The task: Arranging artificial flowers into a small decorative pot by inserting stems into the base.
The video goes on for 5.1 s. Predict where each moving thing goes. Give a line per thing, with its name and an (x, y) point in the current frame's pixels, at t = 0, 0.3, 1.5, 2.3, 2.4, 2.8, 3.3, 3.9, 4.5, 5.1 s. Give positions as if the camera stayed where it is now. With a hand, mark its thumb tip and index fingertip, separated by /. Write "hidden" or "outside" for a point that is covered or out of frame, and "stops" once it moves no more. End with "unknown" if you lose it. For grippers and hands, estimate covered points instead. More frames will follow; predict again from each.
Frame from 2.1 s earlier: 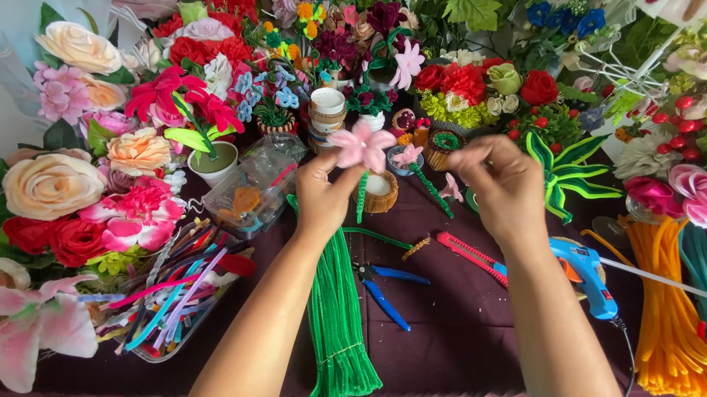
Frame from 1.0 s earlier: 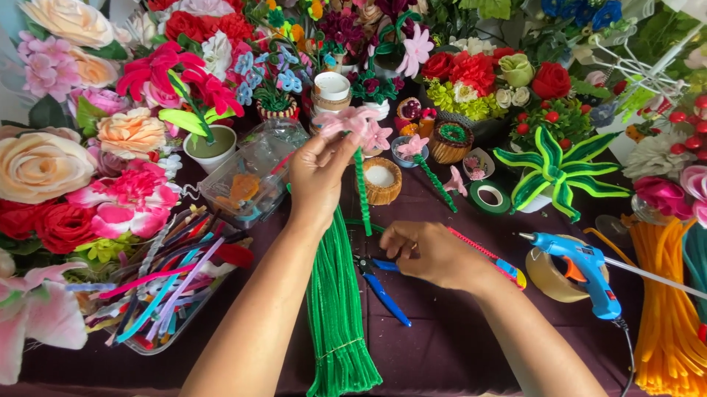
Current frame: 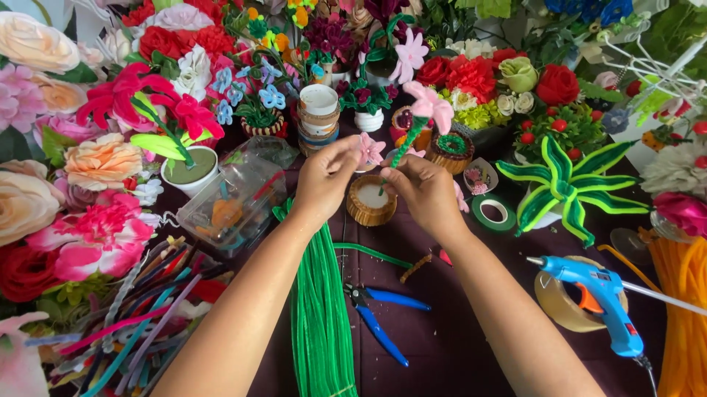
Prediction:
pink pipe-cleaner flower with green stem: (420, 119) (374, 141) (400, 154) (378, 149) stops
left hand: (359, 154)/(359, 137) (385, 175)/(385, 151) (381, 169)/(383, 163) (384, 171)/(381, 168) stops
right hand: (383, 172)/(383, 176) (370, 176)/(371, 175) (379, 193)/(388, 194) (379, 195)/(383, 193) (377, 196)/(383, 193) (379, 197)/(385, 195) (378, 201)/(386, 197) (380, 194)/(386, 192) stops

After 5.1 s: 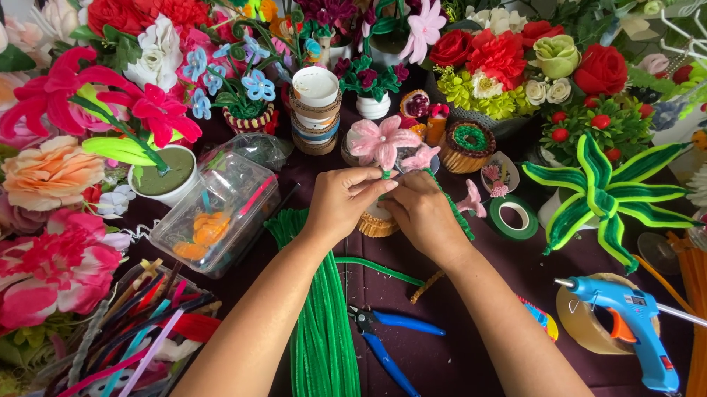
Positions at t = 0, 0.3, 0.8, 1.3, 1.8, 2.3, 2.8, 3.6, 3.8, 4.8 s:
pink pipe-cleaner flower with green stem: (384, 151) (385, 153) (385, 154) (385, 155) (382, 152) (383, 150) (382, 153) (390, 157) (389, 156) (375, 167)
pink pipe-cleaner flower with green stem: (425, 168) (425, 168) (425, 168) (425, 168) (425, 168) (425, 168) (432, 159) (424, 127) (424, 129) (410, 134)
left hand: (394, 183)/(393, 177) (391, 184)/(391, 178) (392, 187)/(388, 177) (393, 187)/(389, 177) (394, 190)/(383, 173) (377, 167)/(375, 152) (381, 165)/(384, 155) (392, 188)/(384, 165) (389, 189)/(385, 170) (386, 190)/(378, 177)
right hand: (384, 203)/(389, 199) (382, 202)/(388, 198) (382, 206)/(387, 204) (381, 208)/(387, 205) (383, 209)/(390, 203) (467, 187)/(468, 177) (447, 201)/(454, 194) (392, 190)/(402, 182) (389, 196)/(405, 185) (386, 196)/(397, 185)

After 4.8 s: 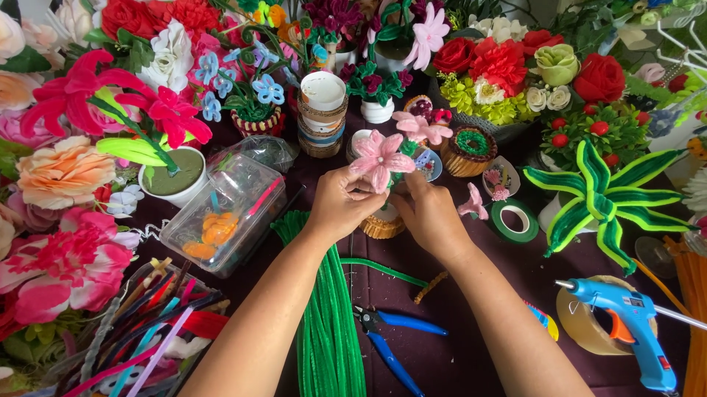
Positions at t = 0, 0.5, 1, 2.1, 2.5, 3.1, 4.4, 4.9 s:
pink pipe-cleaner flower with green stem: (381, 170) (381, 170) (380, 169) (381, 169) (383, 171) (379, 171) (358, 172) (356, 170)
pink pipe-cleaner flower with green stem: (416, 138) (413, 140) (412, 141) (411, 141) (412, 142) (406, 143) (398, 137) (427, 144)

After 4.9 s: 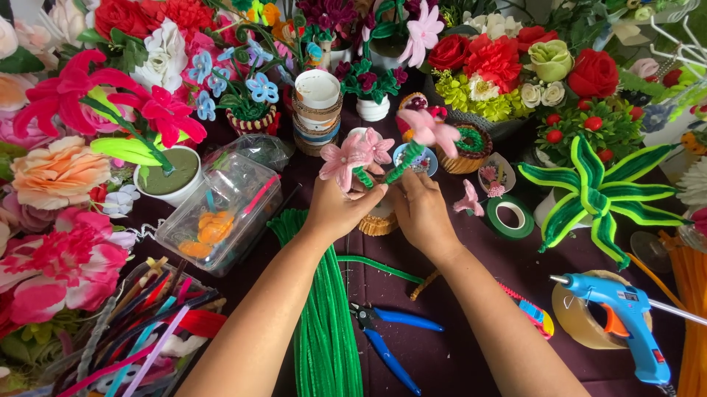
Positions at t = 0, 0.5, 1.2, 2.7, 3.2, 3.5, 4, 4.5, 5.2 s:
pink pipe-cleaner flower with green stem: (350, 168) (364, 161) (383, 148) stops
pink pipe-cleaner flower with green stem: (421, 141) (492, 106) (416, 88) (309, 98) (319, 96) (329, 96) (328, 103) (311, 112) (291, 95)
left hand: (387, 184)/(382, 168) (413, 199)/(376, 190) (419, 196)/(426, 176) (389, 156)/(383, 158) (404, 171)/(401, 153) (407, 175)/(401, 155) (407, 172)/(396, 158) (404, 166)/(391, 161) (402, 159)/(393, 151)
right hand: (389, 191)/(394, 188) (432, 169)/(423, 171) (422, 218)/(397, 222) (397, 202)/(405, 184) (399, 201)/(406, 195) (393, 203)/(399, 198) (403, 199)/(410, 196) (392, 196)/(402, 188) (425, 178)/(420, 167)

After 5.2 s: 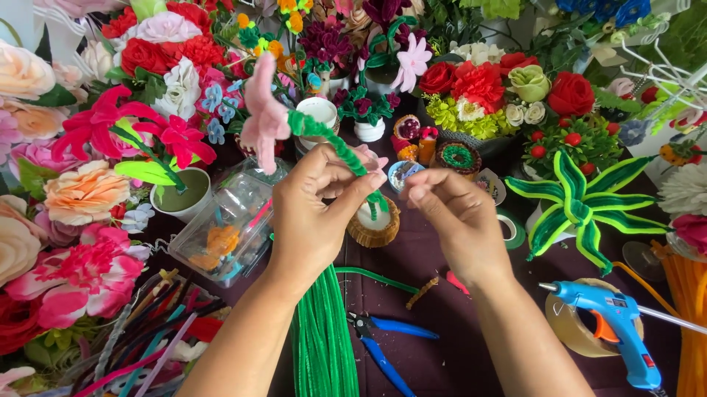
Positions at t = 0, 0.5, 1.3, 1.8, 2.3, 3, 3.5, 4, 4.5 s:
pink pipe-cleaner flower with green stem: (289, 121) (321, 126) (318, 133) (302, 133) (313, 131) (322, 127) (322, 105) (307, 112) (307, 116)
left hand: (386, 173)/(378, 166) (391, 190)/(386, 178) (397, 190)/(384, 186) (396, 200)/(381, 176) (395, 197)/(356, 207) (392, 196)/(362, 192) (390, 198)/(377, 192) (384, 192)/(355, 195) (385, 191)/(376, 177)
right hand: (411, 190)/(406, 180) (386, 211)/(379, 218) (382, 215)/(392, 219) (404, 221)/(402, 220) (395, 217)/(398, 228) (390, 216)/(382, 227) (394, 212)/(398, 218) (385, 207)/(394, 197) (387, 204)/(393, 197)

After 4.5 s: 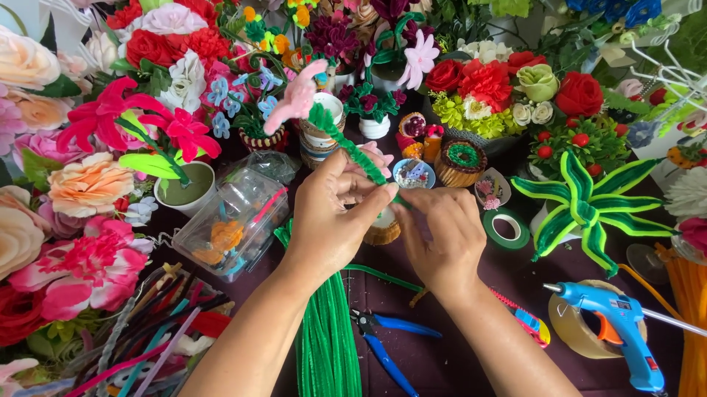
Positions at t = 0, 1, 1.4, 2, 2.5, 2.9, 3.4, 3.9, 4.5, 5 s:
pink pipe-cleaner flower with green stem: (316, 110) (318, 110) (306, 111) (321, 106) (334, 103) (407, 117) (483, 138) (416, 165) (413, 171) (410, 174)
left hand: (393, 187)/(385, 173) (394, 187)/(385, 171) (390, 181)/(381, 167) (392, 186)/(369, 187) (392, 190)/(378, 179) (407, 213)/(394, 150) (330, 215)/(338, 217) (383, 207)/(375, 196) (376, 208)/(372, 199) (382, 207)/(372, 203)
right hand: (394, 201)/(402, 194) (402, 201)/(403, 208) (394, 194)/(409, 197) (398, 205)/(390, 194) (394, 202)/(386, 203) (402, 213)/(396, 205) (412, 179)/(414, 187) (385, 202)/(394, 202) (388, 205)/(397, 208) (386, 208)/(396, 206)

